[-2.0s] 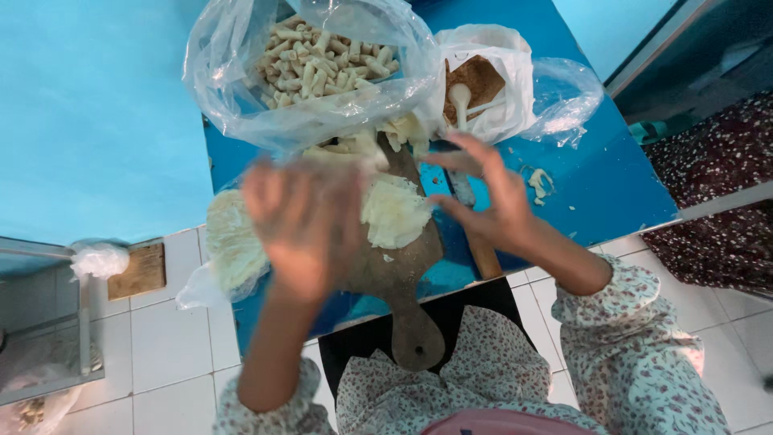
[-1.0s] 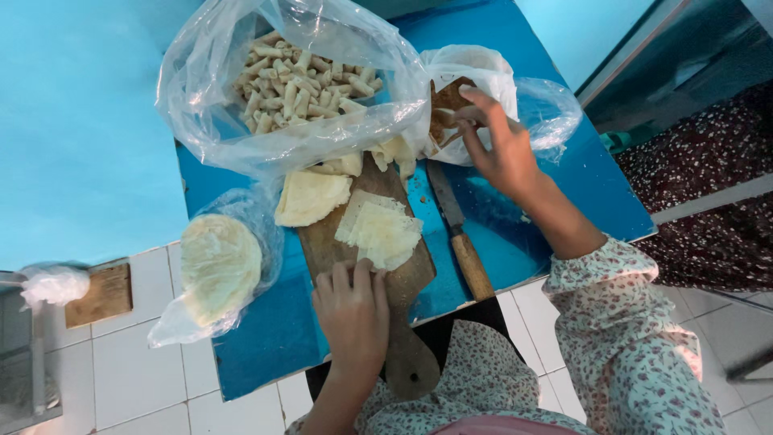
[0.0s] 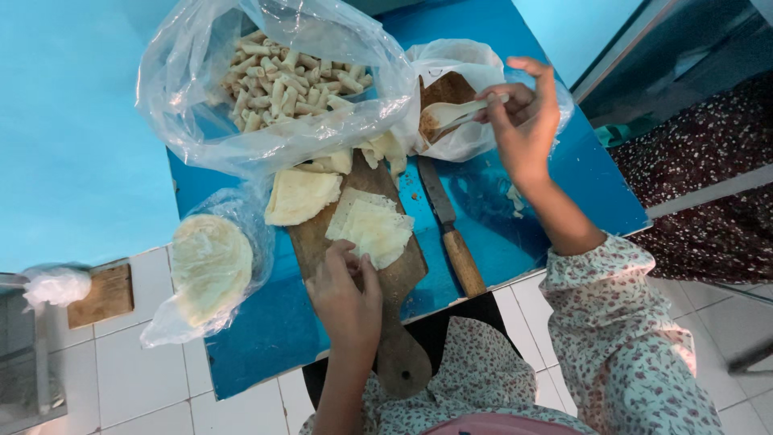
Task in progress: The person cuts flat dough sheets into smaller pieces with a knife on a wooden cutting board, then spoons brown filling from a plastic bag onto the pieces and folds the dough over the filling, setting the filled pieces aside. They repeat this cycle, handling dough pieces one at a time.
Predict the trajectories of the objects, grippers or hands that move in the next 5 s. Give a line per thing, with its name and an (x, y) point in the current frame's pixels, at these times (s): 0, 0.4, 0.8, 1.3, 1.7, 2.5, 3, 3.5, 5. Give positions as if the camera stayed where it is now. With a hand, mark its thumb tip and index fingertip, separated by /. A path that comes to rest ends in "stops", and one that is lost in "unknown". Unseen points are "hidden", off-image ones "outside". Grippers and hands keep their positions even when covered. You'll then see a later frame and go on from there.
white plastic spoon: (458, 112) (442, 153) (398, 233) (399, 245) (443, 166) (449, 148) (401, 233) (437, 160) (465, 102)
left hand: (366, 257)/(354, 245) (369, 260)/(352, 244) (366, 266)/(346, 248) (366, 268)/(345, 248) (366, 269)/(345, 248) (361, 271)/(345, 248) (360, 271)/(344, 247) (370, 271)/(347, 248) (392, 255)/(383, 239)
right hand: (493, 95)/(513, 65) (475, 133)/(486, 97) (439, 222)/(437, 196) (441, 239)/(437, 227) (487, 166)/(511, 151) (491, 122)/(512, 93) (444, 223)/(450, 203) (489, 160)/(517, 145) (411, 237)/(417, 197)

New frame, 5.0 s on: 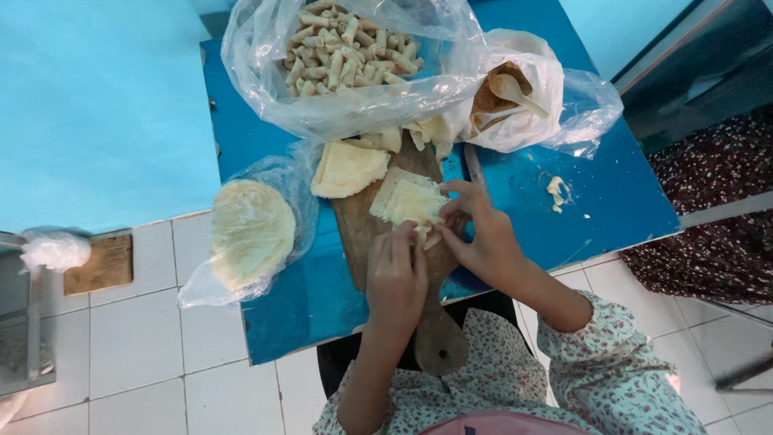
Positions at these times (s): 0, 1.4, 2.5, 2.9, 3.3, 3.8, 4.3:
thin pale dough piece: (419, 213) (409, 216) (403, 212) (399, 212) (408, 222) (393, 222) (407, 194)
left hand: (419, 242)/(413, 224) (411, 242)/(412, 233) (398, 236)/(396, 232) (389, 232)/(391, 214) (395, 244)/(403, 223) (389, 244)/(388, 230) (391, 235)/(395, 215)
right hand: (437, 227)/(448, 187) (431, 243)/(413, 211) (415, 222)/(392, 184) (414, 219)/(386, 183) (419, 223)/(407, 202) (420, 230)/(389, 201) (417, 198)/(419, 138)

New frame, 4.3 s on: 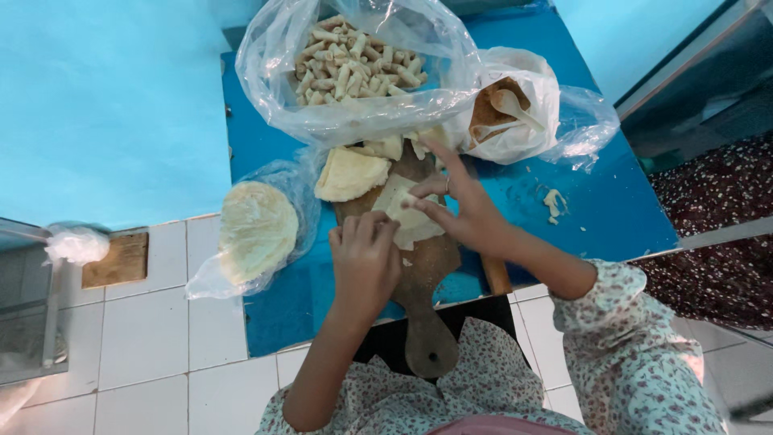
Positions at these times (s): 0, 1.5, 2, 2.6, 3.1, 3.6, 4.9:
white plastic spoon: (515, 109) (479, 115) (504, 114) (488, 119) (489, 138) (421, 213) (501, 126)
left hand: (392, 240)/(397, 221) (391, 254)/(381, 228) (395, 253)/(380, 241) (389, 246)/(377, 235) (388, 243)/(382, 233) (384, 249)/(378, 233) (393, 252)/(385, 232)
right hand: (419, 206)/(422, 148) (493, 121)/(499, 104) (522, 107)/(540, 87) (503, 110)/(517, 92) (514, 124)/(533, 95) (438, 204)/(446, 185) (521, 143)/(527, 121)

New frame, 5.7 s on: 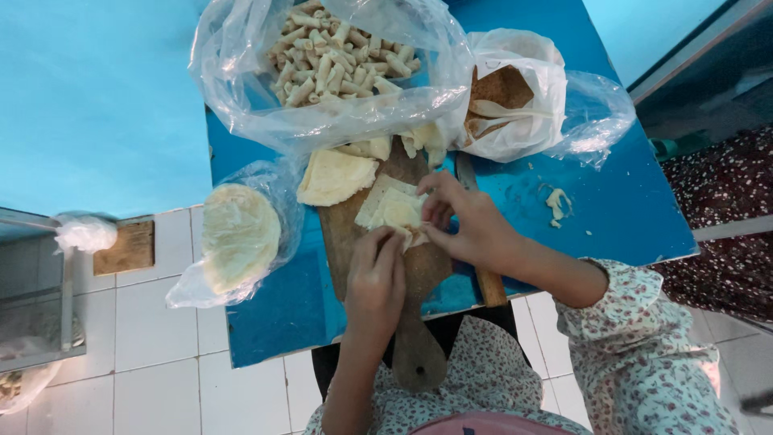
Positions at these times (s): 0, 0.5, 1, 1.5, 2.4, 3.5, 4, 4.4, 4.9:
left hand: (399, 252)/(400, 235) (401, 252)/(401, 233) (403, 253)/(401, 235) (402, 255)/(399, 229) (397, 253)/(405, 234) (399, 244)/(398, 232) (387, 232)/(393, 227) (395, 242)/(396, 227) (397, 236)/(402, 225)
right hand: (423, 228)/(423, 193) (418, 239)/(420, 208) (423, 230)/(427, 191) (418, 244)/(415, 214) (426, 240)/(409, 218) (411, 231)/(397, 206) (414, 222)/(404, 201) (409, 235)/(397, 217) (422, 227)/(411, 210)

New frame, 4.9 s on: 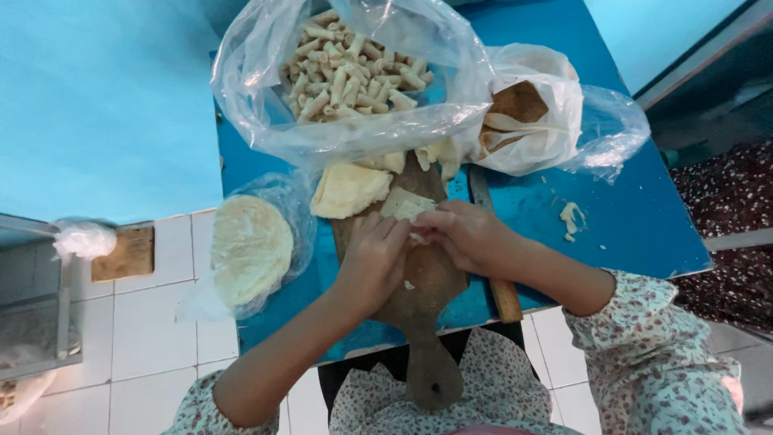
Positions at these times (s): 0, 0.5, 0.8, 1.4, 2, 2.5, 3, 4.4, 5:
white plastic spoon: (515, 124) (515, 124) (515, 124) (515, 124) (515, 124) (515, 124) (515, 124) (523, 113) (430, 212)
thin pale dough piece: (414, 225) (419, 227) (421, 229) (415, 222) (408, 211) (425, 184) (428, 228) hidden hidden
left hand: (405, 247)/(410, 236) (409, 243)/(412, 238) (409, 243)/(412, 238) (409, 239)/(407, 233) (409, 239)/(397, 188) (412, 234)/(391, 177) (405, 239)/(422, 218) (390, 235)/(376, 224) (394, 232)/(386, 221)
right hand: (430, 238)/(420, 221) (432, 238)/(430, 217) (438, 240)/(435, 220) (428, 233)/(423, 213) (429, 234)/(413, 210) (439, 193)/(454, 146) (431, 214)/(423, 164) (571, 103)/(592, 74) (465, 201)/(469, 189)

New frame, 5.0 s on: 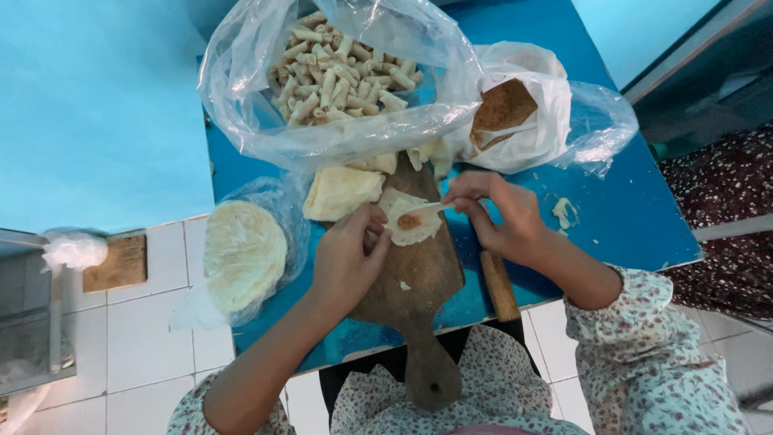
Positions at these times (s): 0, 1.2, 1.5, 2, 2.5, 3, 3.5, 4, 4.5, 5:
white plastic spoon: (424, 211) (474, 162) (418, 213) (421, 221) (540, 98) (516, 116) stops
left hand: (388, 233)/(380, 222) (384, 236)/(381, 212) (386, 232)/(380, 208) (388, 234)/(380, 212) (386, 237)/(383, 210) (393, 231)/(390, 207) (400, 231)/(401, 208) (408, 236)/(407, 208) (405, 241)/(405, 228) (399, 250)/(404, 237)
right hand: (458, 199)/(462, 187) (518, 150)/(536, 132) (460, 257)/(443, 236) (459, 260)/(449, 253) (547, 145)/(566, 118) (438, 223)/(436, 193) (434, 222)/(436, 182) (433, 227)/(437, 188) (422, 240)/(422, 202) (425, 248)/(413, 229)

